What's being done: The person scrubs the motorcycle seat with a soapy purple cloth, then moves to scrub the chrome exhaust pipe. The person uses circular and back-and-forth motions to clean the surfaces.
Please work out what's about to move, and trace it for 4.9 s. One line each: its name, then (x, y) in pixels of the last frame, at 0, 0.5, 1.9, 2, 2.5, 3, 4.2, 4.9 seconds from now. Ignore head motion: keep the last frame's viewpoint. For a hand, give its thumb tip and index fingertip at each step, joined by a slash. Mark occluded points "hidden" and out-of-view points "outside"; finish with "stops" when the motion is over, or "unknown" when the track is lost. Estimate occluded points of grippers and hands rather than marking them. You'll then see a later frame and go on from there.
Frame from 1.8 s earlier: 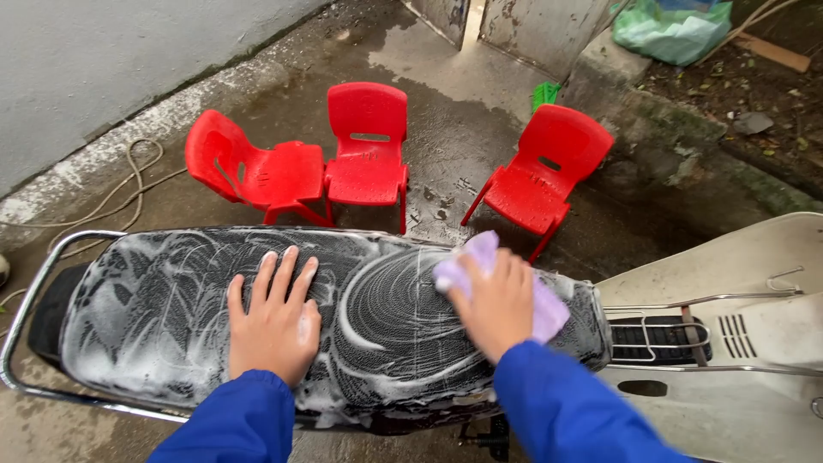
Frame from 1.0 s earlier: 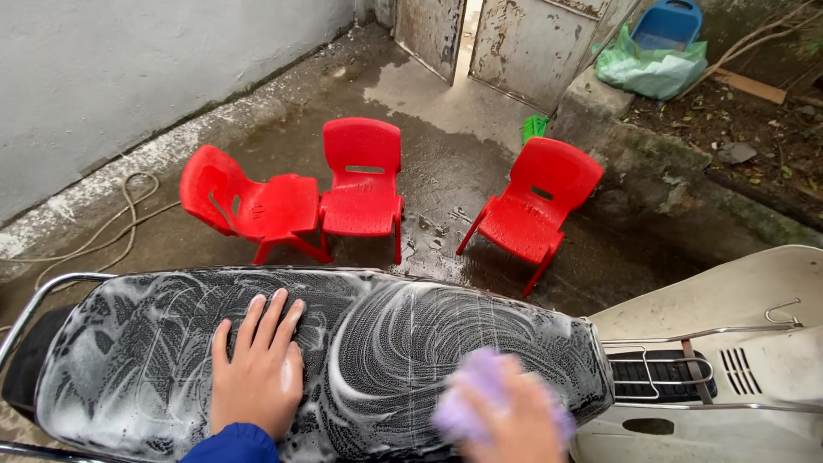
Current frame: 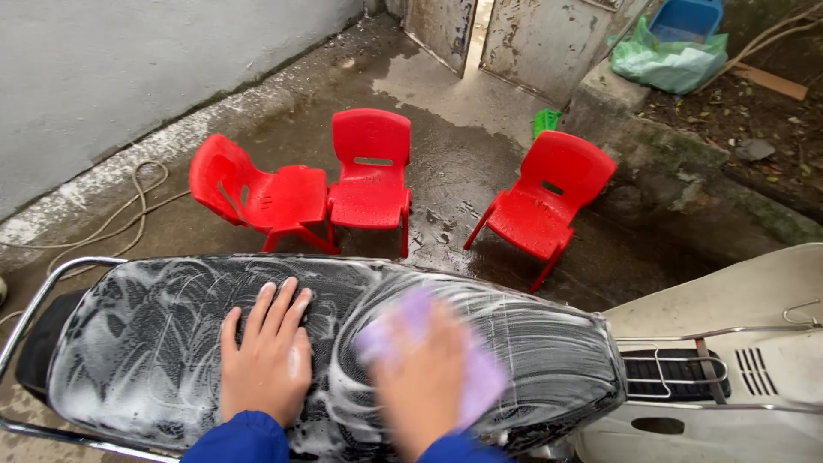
purple cloth: (432, 355) (554, 352) (574, 333) (571, 343) (570, 323) (443, 366) (383, 357) (530, 340)
right hand: (380, 354)/(395, 304) (505, 339)/(529, 310) (539, 322)/(556, 297) (541, 345)/(558, 311) (532, 297)/(551, 298) (401, 371)/(408, 320) (330, 351)/(370, 313) (478, 335)/(498, 309)

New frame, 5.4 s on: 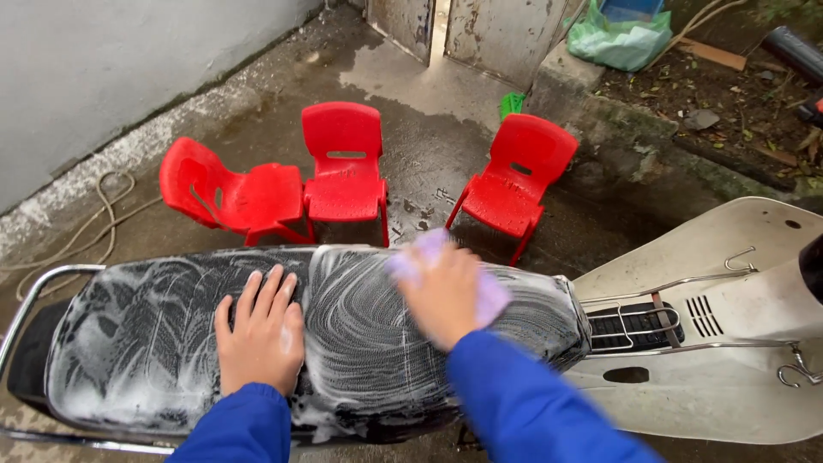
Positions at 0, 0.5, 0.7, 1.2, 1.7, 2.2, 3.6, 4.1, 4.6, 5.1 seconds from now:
purple cloth: (449, 274) (542, 305) (544, 299) (561, 314) (574, 324) (581, 329) (476, 408) (422, 427) (407, 412) (357, 434)
left hand: (295, 310)/(291, 277) (300, 305)/(291, 268) (313, 308)/(300, 264) (468, 357)/(473, 309) (500, 342)/(501, 300) (505, 341)/(512, 295) (474, 379)/(509, 347) (459, 384)/(496, 360) (395, 408)/(437, 371) (291, 421)/(337, 395)
right hand: (397, 267)/(419, 256) (501, 310)/(510, 288) (504, 290)/(513, 270) (547, 297)/(555, 284) (577, 292)/(581, 286) (593, 307)/(589, 291) (469, 404)/(494, 403) (414, 418)/(449, 416) (377, 403)/(413, 399) (338, 418)/(380, 417)

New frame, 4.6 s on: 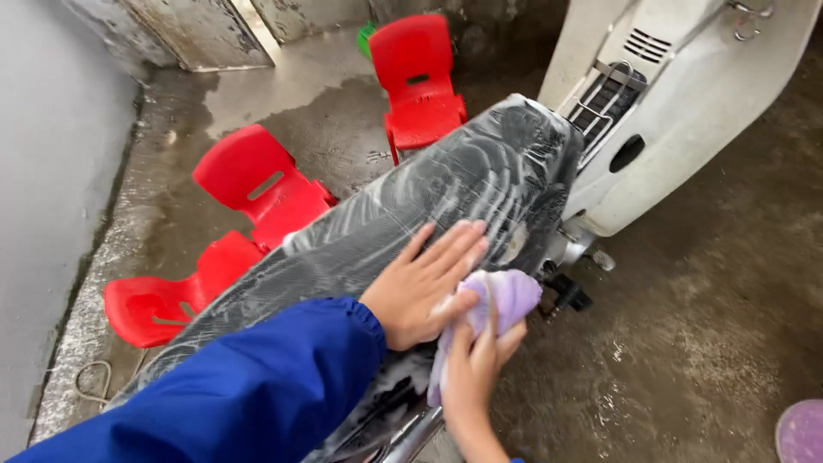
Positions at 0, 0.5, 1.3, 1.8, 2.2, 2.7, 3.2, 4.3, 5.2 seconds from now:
purple cloth: (491, 309) (464, 358) (472, 381) (372, 454) (331, 450) (314, 388) (281, 408) (395, 231) (407, 204)
left hand: (477, 298)/(487, 243) (394, 383)/(417, 329) (340, 427)/(360, 374) outside outside/(164, 442) (169, 452)/(174, 394) (166, 451)/(158, 394) (291, 381)/(240, 356) (398, 278)/(342, 253)
right hand: (460, 322)/(487, 295) (436, 358)/(471, 329) (457, 377)/(484, 372) (346, 453)/(390, 438) (294, 432)/(331, 419) (258, 407)/(284, 362) outside/(226, 420) (374, 276)/(356, 240) (386, 232)/(361, 224)

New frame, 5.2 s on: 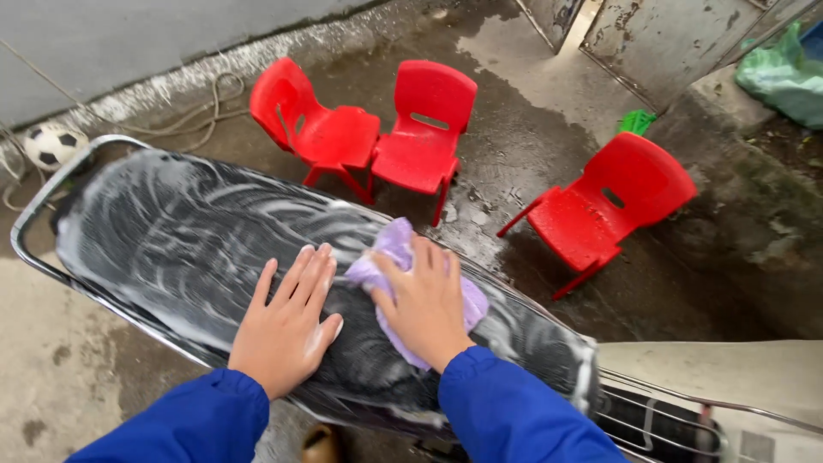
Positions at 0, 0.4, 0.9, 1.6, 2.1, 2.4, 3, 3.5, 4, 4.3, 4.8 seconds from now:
purple cloth: (411, 288) (547, 306) (523, 289) (528, 306) (405, 250) (404, 225) (252, 175) (234, 168) (250, 167) (222, 161) (299, 184)
left hand: (339, 316)/(334, 260) (450, 349)/(452, 291) (441, 352)/(453, 287) (408, 283)/(418, 241) (224, 243)/(241, 193) (222, 232)/(227, 174) (221, 226)/(197, 159) (194, 219)/(149, 151) (197, 218)/(153, 152) (198, 218)/(165, 160) (206, 221)/(192, 165)
right hand: (375, 284)/(374, 257) (515, 270)/(508, 267) (498, 259)/(483, 251) (506, 300)/(489, 274) (386, 227)/(383, 206) (385, 207)/(377, 207) (230, 162)/(224, 162) (195, 148)/(206, 160) (220, 152)/(227, 161) (188, 144)/(194, 149) (274, 173)/(259, 181)

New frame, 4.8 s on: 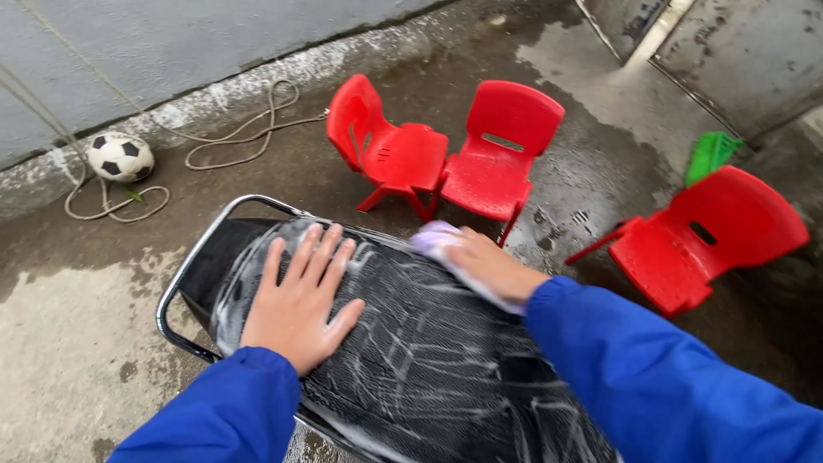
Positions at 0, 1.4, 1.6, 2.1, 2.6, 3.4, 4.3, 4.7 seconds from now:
purple cloth: (457, 257) outside outside outside (618, 443) outside outside (526, 457)
left hand: (363, 302)/(351, 240) (447, 385)/(464, 321) (451, 382)/(468, 320) (448, 384)/(468, 322) (443, 383)/(467, 325) (441, 379)/(463, 321) (443, 376)/(468, 320) (433, 369)/(464, 321)
right hand: (433, 246)/(406, 249) outside/(553, 451) outside/(746, 457) outside/(631, 453) (557, 444)/(566, 402) (733, 431)/(756, 419) outside/(764, 448) (467, 455)/(483, 409)

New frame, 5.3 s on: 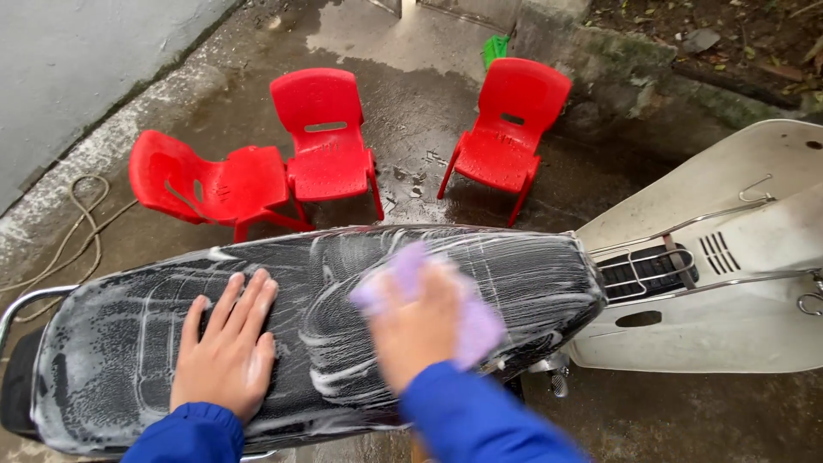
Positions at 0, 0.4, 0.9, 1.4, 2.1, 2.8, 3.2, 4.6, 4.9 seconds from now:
purple cloth: (430, 304) (541, 272) (364, 271) (440, 232) (524, 239) (575, 262) (524, 239) (472, 272) (466, 342)
left hand: (268, 336)/(272, 281) (264, 336)/(271, 282) (261, 339)/(266, 285) (262, 334)/(265, 282) (259, 338)/(264, 285) (257, 335)/(263, 283) (257, 334)/(264, 283) (260, 327)/(260, 282) (249, 329)/(256, 280)
right hand: (363, 282)/(387, 282) (527, 275)/(531, 245) (318, 290)/(313, 265) (393, 218)/(405, 229) (477, 222)/(493, 218) (549, 263)/(559, 236) (463, 215)/(492, 234) (422, 257)/(436, 236) (434, 363)/(438, 324)

